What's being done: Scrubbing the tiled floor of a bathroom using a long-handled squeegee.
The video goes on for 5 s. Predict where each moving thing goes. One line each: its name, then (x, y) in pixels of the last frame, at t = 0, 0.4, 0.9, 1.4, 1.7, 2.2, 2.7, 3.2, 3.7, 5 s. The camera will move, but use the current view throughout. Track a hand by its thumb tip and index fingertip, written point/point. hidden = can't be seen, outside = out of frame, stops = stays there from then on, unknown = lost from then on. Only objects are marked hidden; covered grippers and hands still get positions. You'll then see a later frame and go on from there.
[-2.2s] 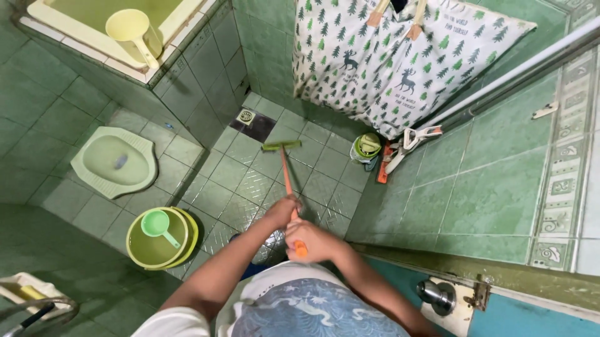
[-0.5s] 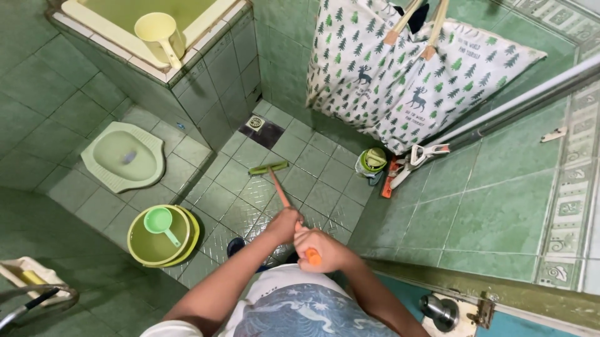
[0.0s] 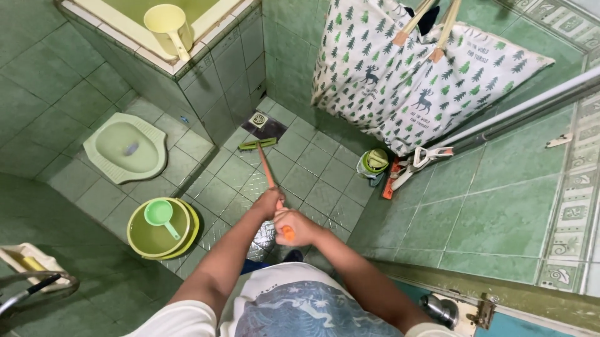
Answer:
orange-handled green floor squeegee: (268, 174) (277, 191) (268, 175) (269, 179) (264, 170) (267, 176) (268, 181) (253, 162) (245, 173) (254, 159)
left hand: (282, 209)/(282, 209) (296, 227)/(293, 229) (280, 217)/(280, 216) (287, 219)/(286, 218) (277, 208)/(277, 208) (285, 210)/(283, 212) (285, 215)/(285, 219) (269, 201)/(269, 204) (266, 196)/(262, 207) (271, 203)/(270, 206)
right hand: (275, 238)/(287, 235) (293, 262)/(306, 258) (275, 242)/(287, 240) (283, 248)/(295, 245) (272, 237)/(284, 234) (281, 241)/(293, 239) (282, 248)/(294, 244) (258, 224)/(271, 220) (255, 237)/(261, 241) (262, 225)/(273, 218)

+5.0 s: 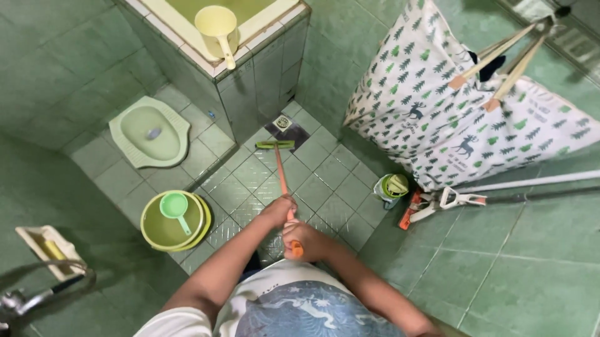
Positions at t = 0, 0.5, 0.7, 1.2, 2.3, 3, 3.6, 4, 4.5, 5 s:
orange-handled green floor squeegee: (283, 179) (291, 174) (294, 182) (279, 188) (261, 193) (238, 174) (250, 185) (248, 185) (251, 187) (254, 193)
left hand: (291, 223)/(290, 226) (305, 211)/(302, 210) (312, 221)/(309, 221) (304, 218)/(304, 218) (295, 201)/(287, 210) (282, 194)/(276, 201) (291, 204)/(284, 211) (284, 201)/(277, 208) (286, 209)/(278, 213) (290, 215)/(284, 221)
right hand: (285, 252)/(297, 248) (305, 245)/(314, 242) (315, 247)/(327, 244) (317, 251)/(326, 246) (313, 244)/(327, 237) (290, 234)/(303, 228) (306, 246)/(318, 238) (297, 243)/(309, 234) (301, 251)/(311, 243) (308, 260)/(319, 252)

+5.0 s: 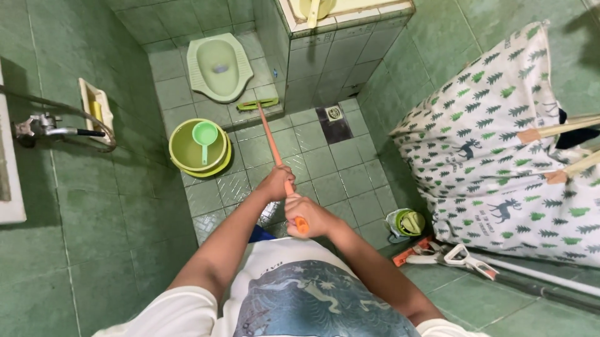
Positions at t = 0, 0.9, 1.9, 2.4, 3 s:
orange-handled green floor squeegee: (273, 146) (249, 144) (245, 128) (262, 104) (259, 73)
left hand: (295, 187)/(286, 189) (274, 179)/(262, 177) (268, 161)/(257, 163) (290, 137)/(282, 142) (288, 106)/(280, 113)
right hand: (287, 226)/(300, 224) (245, 210)/(258, 214) (244, 192)/(256, 196) (272, 155)/(288, 161) (282, 117)/(298, 118)

